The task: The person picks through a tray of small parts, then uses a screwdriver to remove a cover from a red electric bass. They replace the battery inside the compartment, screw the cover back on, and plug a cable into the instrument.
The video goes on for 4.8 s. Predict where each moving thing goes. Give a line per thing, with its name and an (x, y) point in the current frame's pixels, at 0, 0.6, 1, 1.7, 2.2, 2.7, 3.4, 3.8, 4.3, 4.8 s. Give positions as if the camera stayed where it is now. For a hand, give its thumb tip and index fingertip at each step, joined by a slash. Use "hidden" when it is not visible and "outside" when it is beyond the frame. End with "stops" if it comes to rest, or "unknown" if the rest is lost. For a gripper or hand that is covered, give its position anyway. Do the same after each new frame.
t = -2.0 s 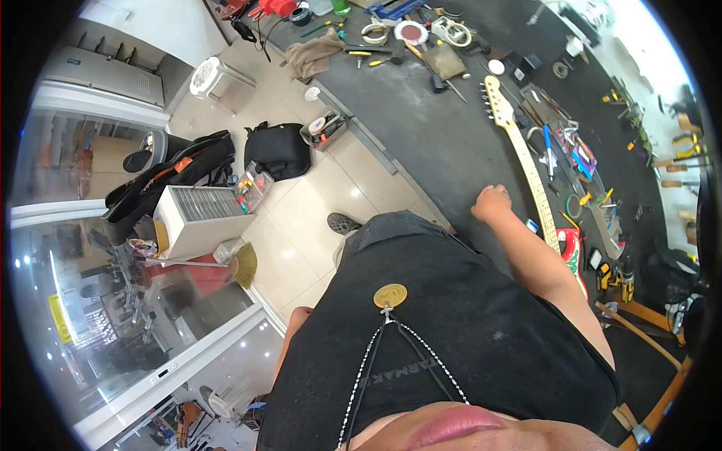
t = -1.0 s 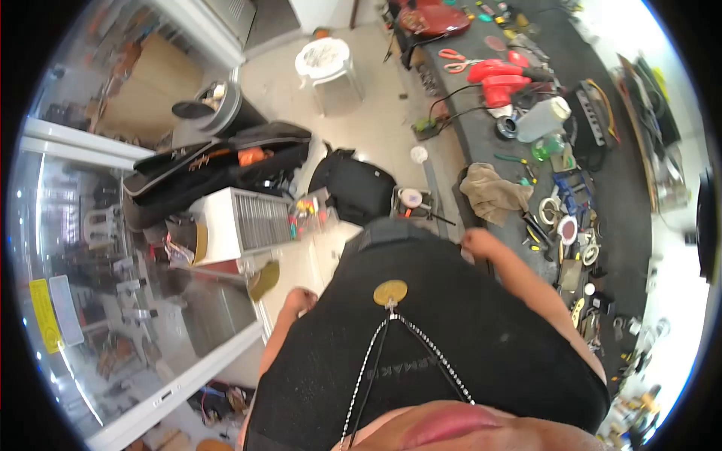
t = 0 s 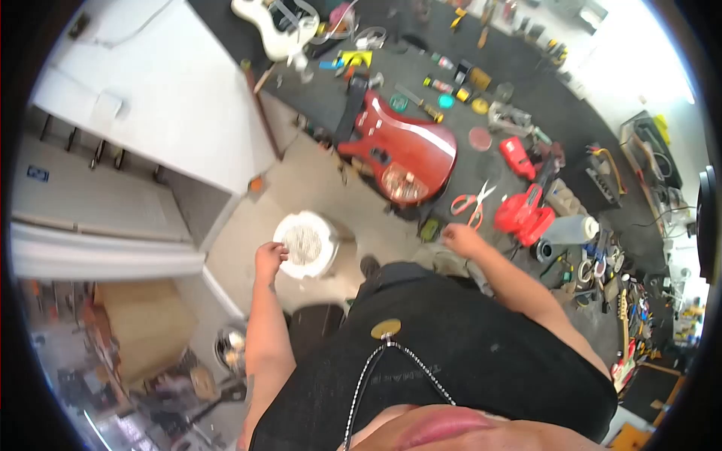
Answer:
yellow and black screwdriver: hidden (562, 58) (566, 55) (586, 50) (511, 198) hidden hidden hidden (381, 183) (380, 181)
left hand: (280, 251)/(285, 248) (335, 207)/(339, 209) (315, 174)/(316, 175) (315, 132)/(316, 135) (331, 108)/(328, 109) (333, 101)/(333, 96) (318, 88)/(322, 86) (317, 88)/(317, 86) (371, 133)/(375, 133) (378, 147)/(380, 147)
right hand: (445, 241)/(446, 235) (482, 160)/(483, 158) (566, 48)/(572, 58) (585, 43)/(590, 58) (528, 185)/(527, 184) (365, 238)/(371, 241) (343, 234)/(344, 236) (374, 203)/(378, 202) (375, 179)/(384, 168) (379, 180)/(388, 165)

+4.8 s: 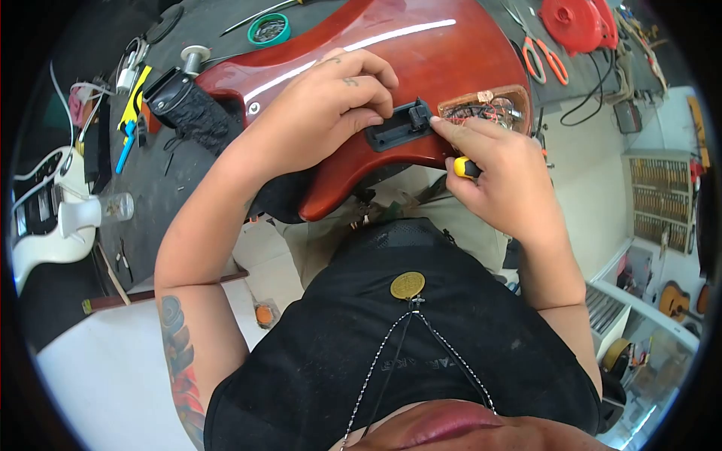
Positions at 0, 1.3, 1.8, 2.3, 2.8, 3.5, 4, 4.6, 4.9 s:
yellow and black screwdriver: (466, 168) (466, 13) (432, 38) (402, 59) (411, 37) (402, 49) (409, 56) (374, 84) (381, 83)
left hand: (369, 117)/(377, 110) (363, 119)/(362, 90) (368, 122)/(369, 95) (368, 122)/(374, 96) (368, 120)/(374, 108) (367, 119)/(378, 107) (372, 154)/(381, 109) (374, 150)/(381, 112) (374, 124)/(376, 111)
right hand: (465, 168)/(442, 122) (519, 10)/outside outside (385, 8)/outside (375, 73)/outside (376, 86)/(375, 22) (397, 83)/(395, 35) (421, 86)/(367, 47) (433, 92)/(401, 65)

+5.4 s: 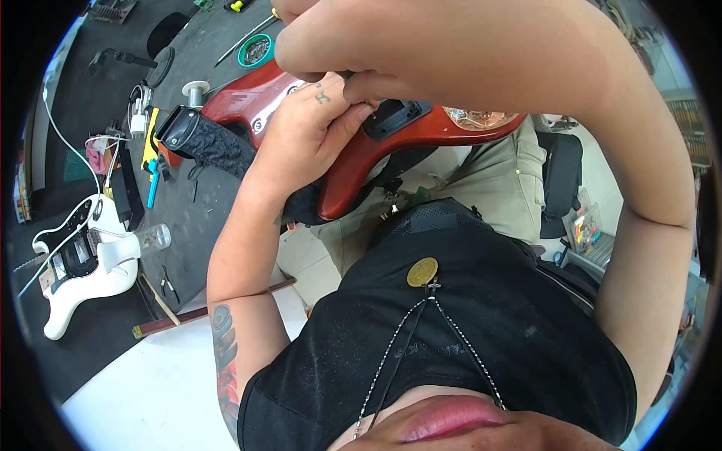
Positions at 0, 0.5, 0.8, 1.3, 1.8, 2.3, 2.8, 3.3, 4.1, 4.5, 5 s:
yellow and black screwdriver: (347, 77) (355, 76) (352, 75) (358, 79) (357, 82) (343, 98) hidden hidden hidden hidden hidden
left hand: (365, 112)/(368, 102) (366, 114)/(372, 103) (365, 114)/(369, 101) (379, 137)/(383, 100) (380, 141)/(375, 104) (384, 141)/(373, 107) (388, 139)/(379, 95) (384, 138)/(373, 98) (380, 138)/(374, 94) (384, 131)/(374, 83) (380, 136)/(375, 91)
right hand: (410, 82)/(388, 68) (409, 85)/(387, 71) (406, 87)/(385, 73) (411, 88)/(392, 73) (401, 91)/(383, 76) (401, 86)/(381, 70) (404, 78)/(384, 62) (410, 75)/(389, 59) (416, 71)/(399, 55) (422, 72)/(405, 54) (425, 70)/(408, 52)

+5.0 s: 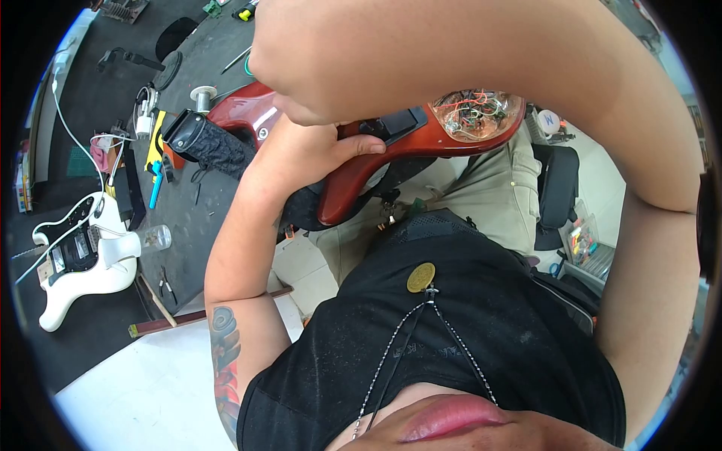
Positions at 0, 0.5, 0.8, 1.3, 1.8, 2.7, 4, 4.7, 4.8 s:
left hand: (379, 146)/(374, 103) (382, 143)/(374, 104) (381, 141)/(369, 111) (383, 141)/(368, 116) (380, 147)/(376, 111) (381, 145)/(385, 117) (376, 141)/(379, 117) (375, 151)/(377, 125) (379, 143)/(380, 117)

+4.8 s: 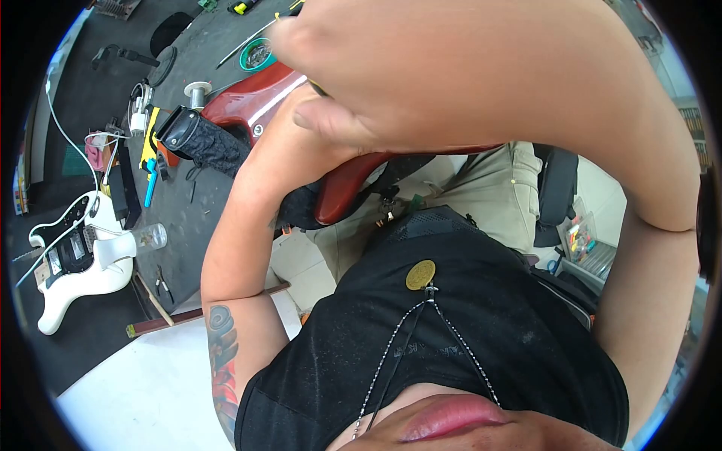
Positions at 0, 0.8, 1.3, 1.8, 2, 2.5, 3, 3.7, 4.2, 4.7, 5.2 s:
yellow and black screwdriver: (318, 88) (353, 52) (412, 155) (441, 127) (438, 128) (443, 124) (452, 124) (457, 123) (457, 121) (507, 145) (408, 96)
small metal screw: hidden hidden hidden hidden (199, 218) (210, 197) hidden hidden hidden hidden hidden
left hand: (379, 141)/(379, 114) (368, 145)/(367, 111) (356, 144)/(382, 109) (214, 148)/(213, 130) (191, 215)/(187, 207) (207, 202)/(205, 201) (379, 127)/(380, 114) (388, 115)/(397, 109) (389, 118)/(394, 109) (381, 116)/(388, 109) (379, 110)/(389, 110)
right hand: (426, 85)/(419, 69) (389, 59)/(390, 47) (438, 151)/(389, 133) (453, 135)/(396, 105) (443, 133)/(390, 108) (448, 129)/(398, 101) (450, 134)/(397, 98) (459, 135)/(408, 101) (461, 139)/(409, 99) (540, 232)/(524, 67) (424, 112)/(405, 3)

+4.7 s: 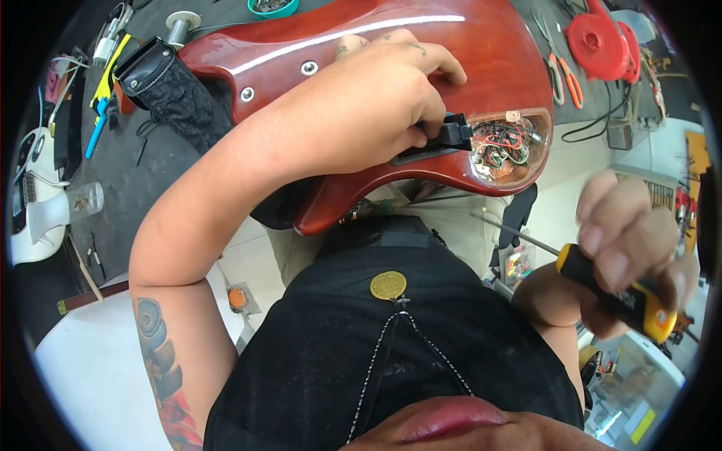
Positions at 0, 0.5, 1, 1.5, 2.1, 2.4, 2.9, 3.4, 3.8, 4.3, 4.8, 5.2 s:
yellow and black screwdriver: (607, 288) (533, 175) (517, 168) (524, 165) (520, 169) (521, 169) (527, 166) (510, 172) (514, 174) (521, 182) (524, 167) (525, 167)
left hand: (410, 128)/(422, 124) (411, 121)/(422, 124) (400, 129)/(407, 123) (409, 129)/(413, 128) (408, 132)/(412, 126) (400, 132)/(402, 125) (413, 133)/(413, 127) (404, 137)/(406, 131) (404, 139)/(406, 135) (425, 127)/(429, 122) (423, 146)/(425, 139) (435, 155)/(445, 143)
right hand: (588, 346)/(672, 289) (534, 196)/(630, 120) (508, 186)/(592, 110) (517, 182)/(604, 113) (509, 187)/(596, 125) (509, 185)/(595, 122) (518, 181)/(597, 109) (497, 188)/(564, 131) (496, 185)/(568, 134) (496, 189)/(562, 146) (500, 167)/(576, 101) (493, 169)/(572, 104)

